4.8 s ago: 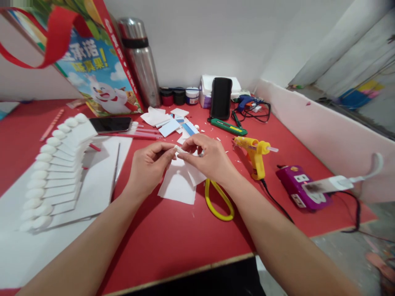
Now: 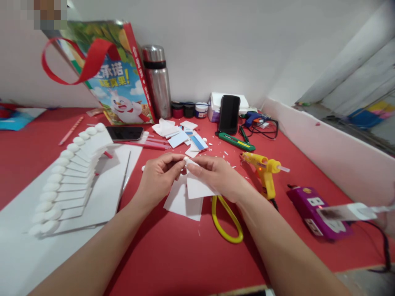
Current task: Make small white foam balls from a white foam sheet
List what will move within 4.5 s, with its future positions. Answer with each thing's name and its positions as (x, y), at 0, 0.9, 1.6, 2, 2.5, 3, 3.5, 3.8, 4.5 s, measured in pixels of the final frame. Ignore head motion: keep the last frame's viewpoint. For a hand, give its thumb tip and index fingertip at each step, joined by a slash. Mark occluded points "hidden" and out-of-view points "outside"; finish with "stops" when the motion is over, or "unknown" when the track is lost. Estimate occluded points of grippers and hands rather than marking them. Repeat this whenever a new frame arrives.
thin white sheet with a ball-shaped tip: (197, 183) (201, 180) (205, 174) (203, 176) (191, 162) (188, 161) (190, 161) stops
left hand: (187, 163)/(188, 161) (188, 165)/(189, 164) (186, 164)/(188, 162) (186, 164)/(188, 162) (184, 161)/(185, 160) (187, 162)/(188, 160) (188, 163)/(192, 161) stops

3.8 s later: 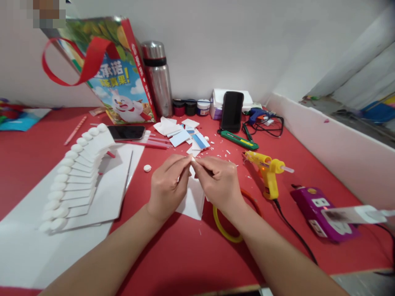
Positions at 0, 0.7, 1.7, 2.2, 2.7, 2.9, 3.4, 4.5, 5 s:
thin white sheet with a ball-shaped tip: (193, 160) (192, 160) (196, 163) (198, 178) (201, 176) (201, 178) (198, 178) (190, 163) (192, 162)
left hand: (187, 167)/(196, 158) (191, 165)/(194, 160) (190, 163)/(191, 160) (185, 161)/(187, 158) (189, 165)/(190, 163) (188, 164)/(189, 163) (186, 163)/(187, 161) (190, 163)/(189, 162) (189, 164)/(191, 163)
right hand: (195, 163)/(193, 175) (194, 163)/(192, 173) (193, 162)/(195, 170) (192, 156)/(191, 164) (194, 153)/(195, 164) (193, 153)/(194, 165) (195, 154)/(195, 164) (192, 165)/(199, 179) (193, 165)/(196, 178)

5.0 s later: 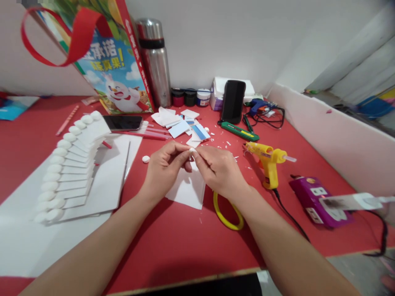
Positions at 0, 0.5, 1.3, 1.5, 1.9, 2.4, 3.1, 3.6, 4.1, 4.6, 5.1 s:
thin white sheet with a ball-shaped tip: (193, 152) (203, 167) (191, 152) (193, 151) (194, 151) (203, 161) (192, 151) (193, 150) stops
right hand: (195, 155)/(197, 168) (199, 143)/(194, 161) (193, 154)/(200, 167) (195, 154)/(199, 168) (197, 153)/(199, 166) (197, 141)/(191, 158) (194, 153)/(196, 165) (197, 153)/(195, 159) (197, 153)/(196, 162) (193, 152)/(195, 161) (196, 154)/(195, 164)

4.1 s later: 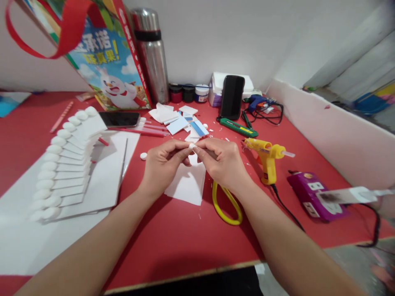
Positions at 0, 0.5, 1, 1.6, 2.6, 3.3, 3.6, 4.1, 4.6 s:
right hand: (196, 149)/(195, 158) (192, 148)/(194, 157) (195, 150)/(194, 160) (195, 139)/(189, 153) (196, 148)/(199, 162) stops

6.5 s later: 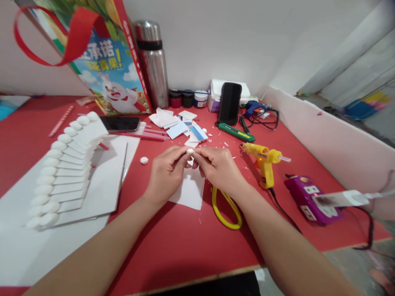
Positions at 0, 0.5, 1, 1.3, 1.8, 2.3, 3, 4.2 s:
thin white sheet with a ball-shaped tip: (190, 152) (192, 152) (197, 156) (190, 152) (190, 151) (192, 153) (190, 152) (191, 159)
right hand: (194, 153)/(196, 166) (195, 153)/(196, 166) (198, 144)/(192, 155) (191, 152)/(194, 163) (195, 152)/(195, 164) (197, 154)/(194, 166) (196, 157)/(193, 165) (195, 157)/(195, 166)

